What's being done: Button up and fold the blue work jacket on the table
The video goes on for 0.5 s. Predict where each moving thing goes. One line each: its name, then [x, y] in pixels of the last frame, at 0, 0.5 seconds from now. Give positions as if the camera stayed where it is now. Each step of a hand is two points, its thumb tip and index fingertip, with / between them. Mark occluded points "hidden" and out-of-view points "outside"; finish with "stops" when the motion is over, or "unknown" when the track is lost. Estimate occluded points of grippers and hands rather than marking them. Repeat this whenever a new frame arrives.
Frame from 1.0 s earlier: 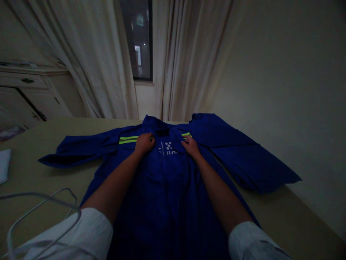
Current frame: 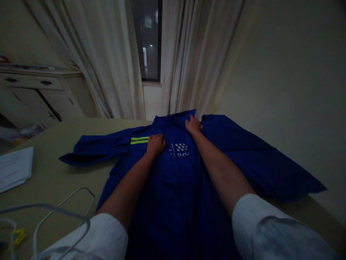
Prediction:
blue work jacket with neon stripes: [173, 182] [176, 188]
right hand: [184, 123]/[183, 118] [195, 214]/[186, 190]

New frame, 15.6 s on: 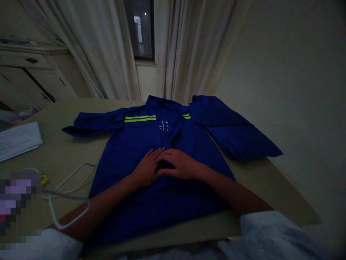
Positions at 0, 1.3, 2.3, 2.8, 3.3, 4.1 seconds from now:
left hand: [163, 166]/[168, 155] [165, 221]/[169, 212] [170, 219]/[177, 208] [169, 223]/[177, 212] unknown
right hand: [159, 170]/[156, 159] [172, 212]/[171, 202] [173, 199]/[179, 200] [169, 200]/[177, 198] [177, 139]/[180, 141] [173, 125]/[171, 119]

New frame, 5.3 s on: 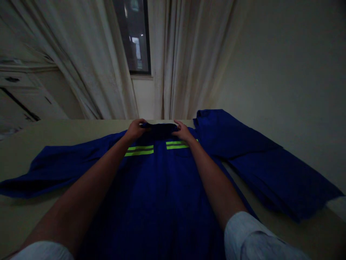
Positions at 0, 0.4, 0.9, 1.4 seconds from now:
blue work jacket with neon stripes: [159, 188] [160, 196] [155, 218] [154, 240]
left hand: [148, 131]/[148, 128] [149, 146]/[151, 138] [102, 153]/[93, 142] unknown
right hand: [170, 135]/[173, 122] [156, 138]/[157, 130] [140, 196]/[138, 174] outside/[146, 214]

